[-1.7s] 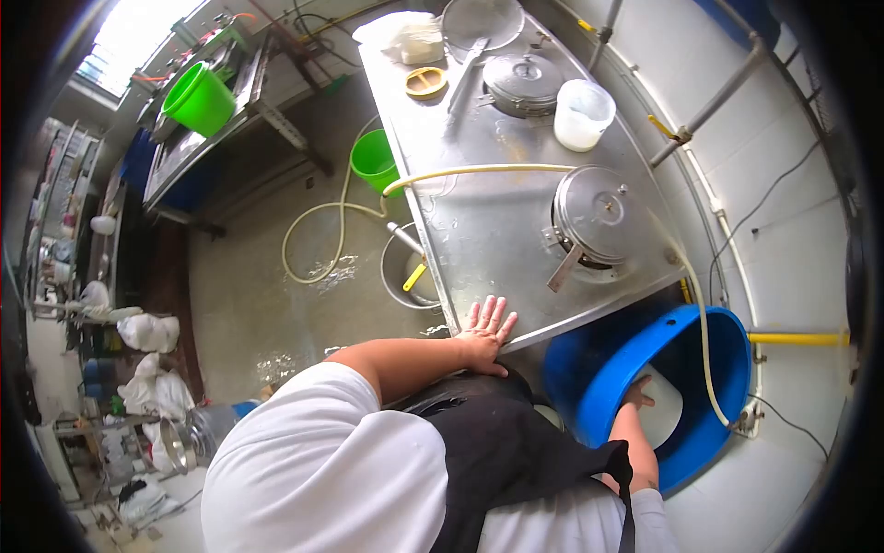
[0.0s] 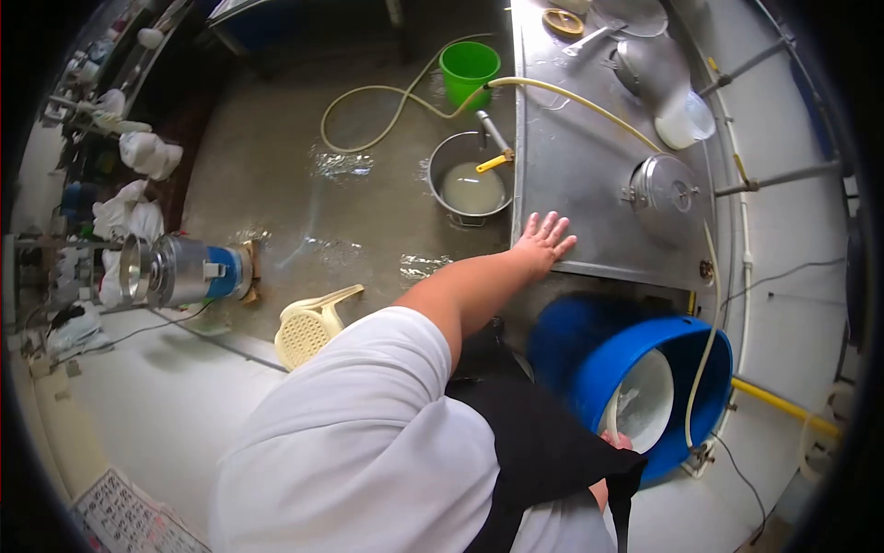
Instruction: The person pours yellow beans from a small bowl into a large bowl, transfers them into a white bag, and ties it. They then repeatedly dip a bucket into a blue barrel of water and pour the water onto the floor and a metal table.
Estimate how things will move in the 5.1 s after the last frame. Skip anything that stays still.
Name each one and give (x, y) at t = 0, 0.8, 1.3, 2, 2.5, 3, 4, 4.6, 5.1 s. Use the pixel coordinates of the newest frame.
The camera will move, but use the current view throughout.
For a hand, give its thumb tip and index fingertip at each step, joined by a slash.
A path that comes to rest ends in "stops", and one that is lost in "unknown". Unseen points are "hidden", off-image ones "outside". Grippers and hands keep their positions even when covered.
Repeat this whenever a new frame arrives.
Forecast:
white plastic bucket: (639, 401) (556, 415) (636, 393) (641, 388) (638, 383) (637, 380) (417, 313) (217, 274) (301, 166)
left hand: (542, 267)/(574, 237) (412, 320)/(415, 307) (375, 317)/(375, 309) (537, 273)/(546, 217) (528, 268)/(545, 218) (547, 277)/(553, 220) (352, 256)/(386, 266) (207, 299)/(224, 288) (245, 178)/(247, 189)
right hand: (606, 433)/(616, 431) (564, 374)/(593, 352) (705, 382)/(708, 376) (644, 381)/(651, 394) (615, 350)/(631, 357) (621, 391)/(618, 395) (488, 334)/(504, 287) (136, 247)/(156, 222) (357, 137)/(363, 123)

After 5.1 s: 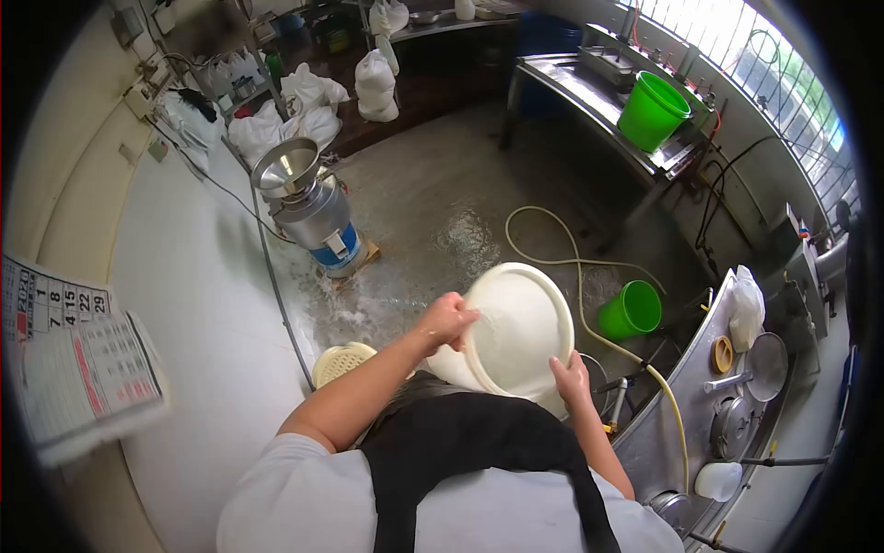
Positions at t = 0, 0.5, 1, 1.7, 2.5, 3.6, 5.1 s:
white plastic bucket: (508, 336) (479, 260) (346, 248) (353, 187) (406, 89) (457, 38) (541, 25)
left hand: (476, 307)/(466, 310) (456, 237)/(449, 246) (310, 336)/(321, 348) (332, 181)/(322, 201) (382, 93)/(379, 109) (432, 31)/(432, 37) (469, 13)/(468, 15)
right hand: (551, 354)/(560, 343) (470, 292)/(479, 285) (340, 266)/(341, 263) (374, 169)/(377, 183) (403, 107)/(404, 105) (474, 47)/(473, 50) (549, 21)/(551, 23)

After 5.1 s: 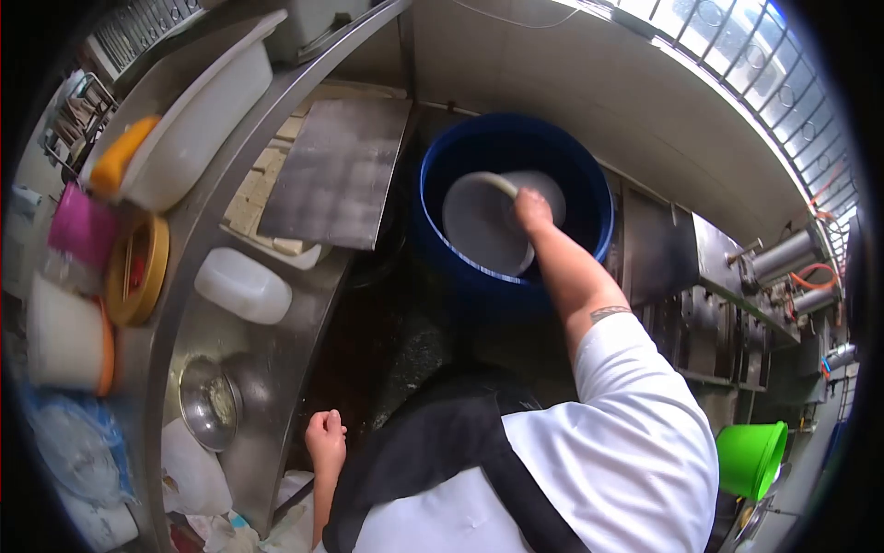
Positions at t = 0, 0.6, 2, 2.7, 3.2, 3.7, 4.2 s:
white plastic bucket: (500, 221) (512, 220) (523, 209) outside outside outside outside
left hand: (335, 406)/(338, 414) (380, 366)/(377, 375) (374, 239)/(412, 232) outside outside outside outside
right hand: (521, 196)/(522, 195) (498, 243)/(506, 226) (656, 206)/(645, 169) (391, 523)/(389, 510) outside outside/(449, 549) outside

